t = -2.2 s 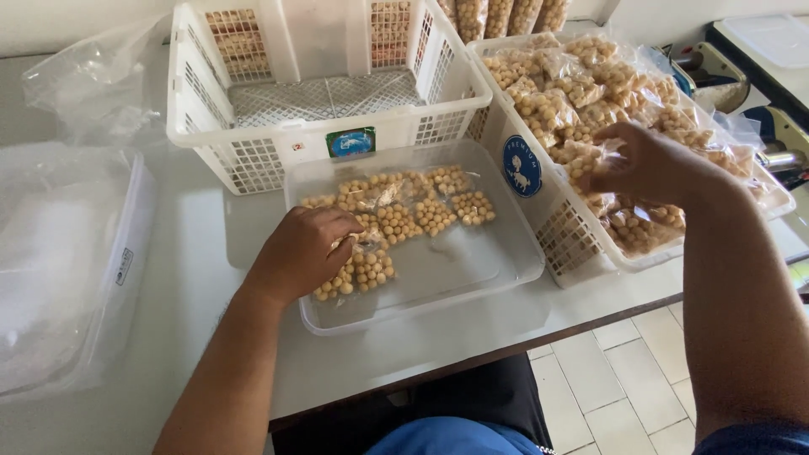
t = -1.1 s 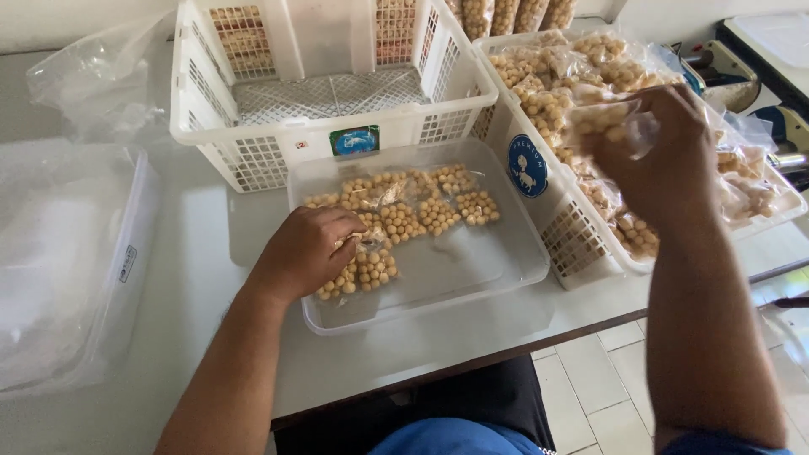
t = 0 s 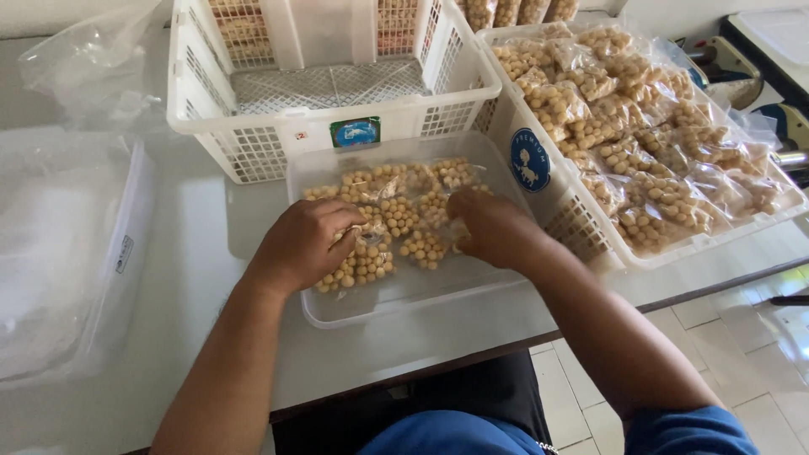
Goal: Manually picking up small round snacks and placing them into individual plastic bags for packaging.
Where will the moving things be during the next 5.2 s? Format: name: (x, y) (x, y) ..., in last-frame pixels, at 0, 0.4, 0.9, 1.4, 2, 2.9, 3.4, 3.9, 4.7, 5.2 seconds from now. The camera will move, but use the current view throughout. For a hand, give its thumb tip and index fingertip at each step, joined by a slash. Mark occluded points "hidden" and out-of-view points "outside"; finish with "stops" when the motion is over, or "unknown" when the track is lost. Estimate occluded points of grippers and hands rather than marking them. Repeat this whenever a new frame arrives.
small packet of round snacks: hidden hidden hidden (678, 199) (669, 196) (485, 241) (486, 240) (489, 236) (492, 248) (485, 242)
right hand: (458, 243)/(451, 214) (423, 261)/(424, 254) (476, 239)/(477, 237) (548, 219)/(528, 211) (662, 205)/(681, 171) (482, 251)/(471, 238) (478, 257)/(469, 234) (474, 245)/(468, 207) (448, 219)/(457, 201) (475, 243)/(493, 252)

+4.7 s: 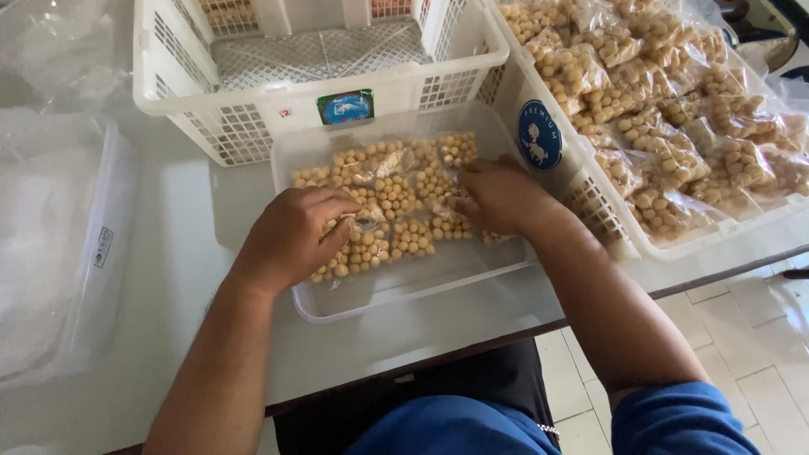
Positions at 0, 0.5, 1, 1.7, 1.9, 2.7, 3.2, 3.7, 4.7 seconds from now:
small packet of round snacks: (496, 233) (488, 226) (493, 206) stops
small packet of round snacks: hidden hidden (623, 173) (624, 162) (606, 128) (340, 272) (347, 294) (346, 302) (346, 302)
small packet of round snacks: hidden hidden hidden hidden hidden (673, 170) (669, 168) (593, 166) (394, 278)
left hand: (353, 219)/(360, 213) (352, 221)/(361, 215) (351, 221)/(360, 215) (344, 206)/(357, 196) (340, 199)/(348, 186) (341, 256)/(348, 240) (357, 274)/(373, 224) (381, 266)/(389, 209) (375, 277)/(404, 242)
right hand: (449, 202)/(459, 182) (478, 229)/(496, 237) (504, 227)/(496, 230) (633, 153)/(629, 139) (630, 143)/(627, 142) (469, 251)/(455, 240) (645, 172)/(674, 145) (616, 155)/(617, 145) (492, 253)/(479, 239)

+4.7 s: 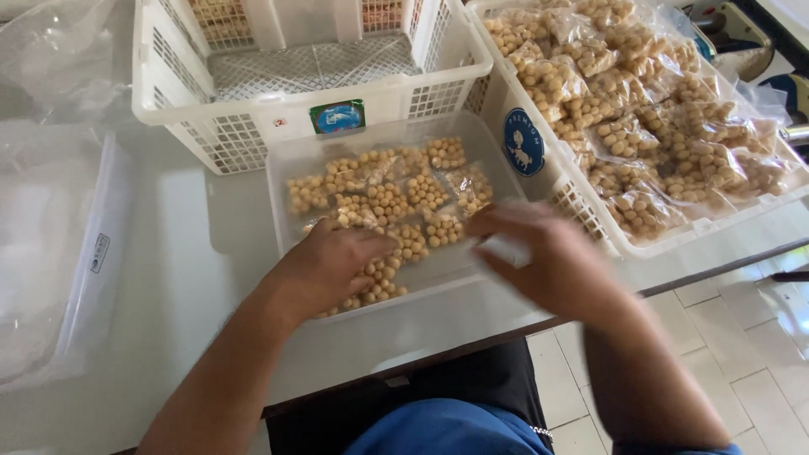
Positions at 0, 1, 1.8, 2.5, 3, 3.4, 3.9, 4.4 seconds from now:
small packet of round snacks: (645, 212) (438, 245) (419, 255) (420, 266) stops
small packet of round snacks: hidden hidden (626, 177) (620, 143) (597, 113) (446, 234) (456, 252) (456, 252)
left hand: (365, 282)/(394, 246) (359, 238)/(379, 231) (438, 328)/(429, 286) (405, 287)/(412, 245) (395, 275)/(400, 238) (385, 251)/(384, 228) (381, 253)/(380, 225) (380, 250)/(378, 225)
right hand: (476, 254)/(463, 241) (473, 227)/(453, 218) (495, 212)/(486, 190) (640, 147)/(637, 156) (613, 128)/(628, 99) (462, 251)/(449, 238) (585, 160)/(583, 148) (628, 123)/(626, 122)

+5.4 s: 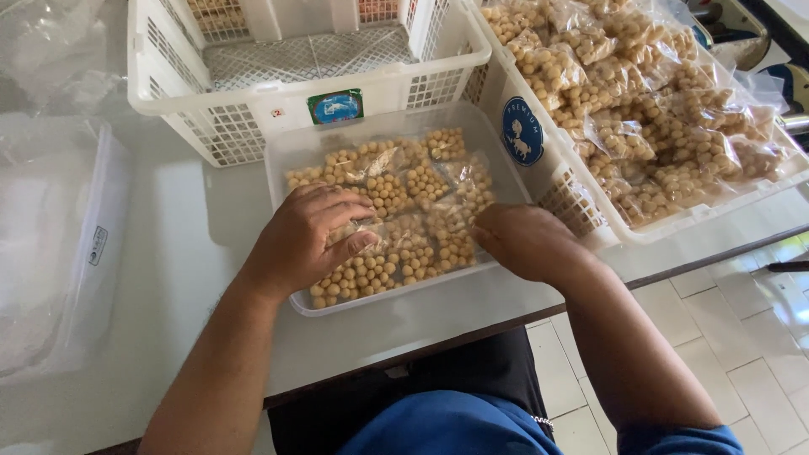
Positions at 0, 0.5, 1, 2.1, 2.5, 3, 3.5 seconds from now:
left hand: (373, 234)/(374, 217) (326, 198)/(330, 176) (324, 447)/(337, 434) (332, 454)/outside outside/(400, 435) (267, 223)/(268, 201) (74, 166)/(22, 149)
right hand: (473, 230)/(479, 234) (468, 219)/(477, 230) (475, 224)/(482, 237) (474, 224)/(478, 236) (471, 228)/(481, 245) (459, 230)/(463, 233) (464, 230)/(462, 230)

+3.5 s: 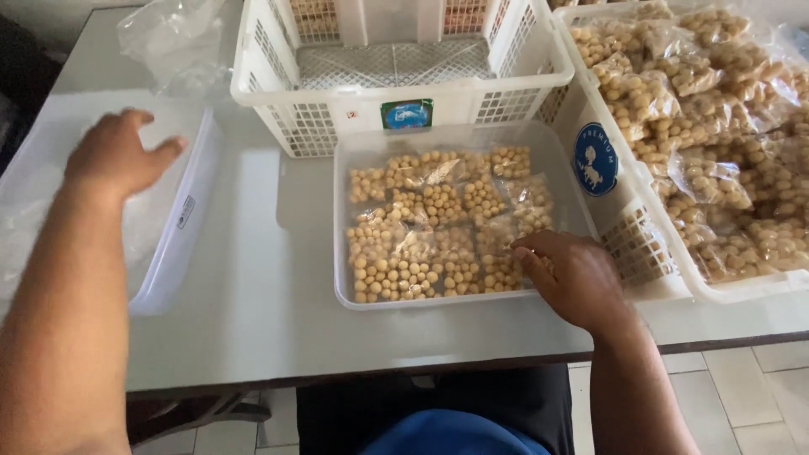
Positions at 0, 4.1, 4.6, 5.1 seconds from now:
small packet of round snacks: (536, 259) (562, 266) stops
empty clear plastic bag: (95, 202) hidden hidden outside
right hand: (518, 250)/(516, 250) (456, 262)/(443, 225) (457, 260)/(444, 221) (466, 263)/(451, 225)

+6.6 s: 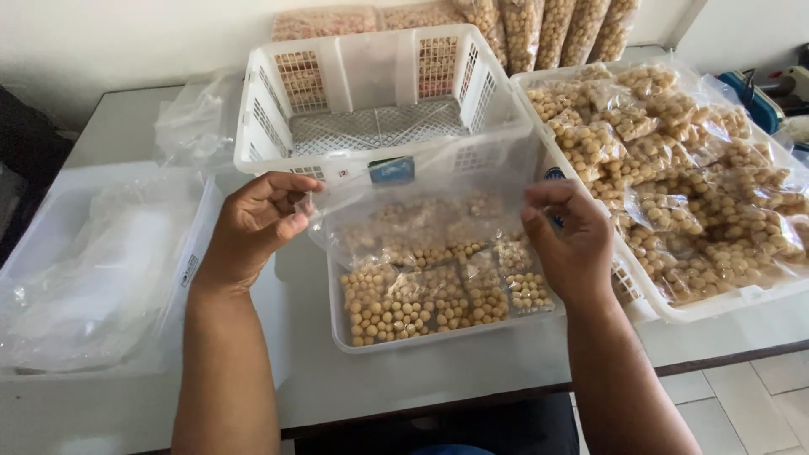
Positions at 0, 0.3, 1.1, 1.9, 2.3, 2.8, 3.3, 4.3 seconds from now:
empty clear plastic bag: (423, 202) (430, 211) (427, 221) (437, 221) (435, 222) (441, 212) (457, 200) (479, 183)
left hand: (307, 220)/(312, 186) (325, 226)/(328, 194) (319, 201)/(319, 186) (333, 205)/(334, 189) (316, 202)/(318, 186) (324, 198)/(309, 164) (368, 231)/(364, 187) (376, 237)/(383, 227)
right hand: (518, 212)/(527, 194) (517, 205)/(540, 171) (509, 207)/(508, 207) (539, 194)/(533, 202) (537, 195)/(536, 206) (551, 190)/(547, 203) (585, 177)/(578, 185) (644, 163)/(633, 172)

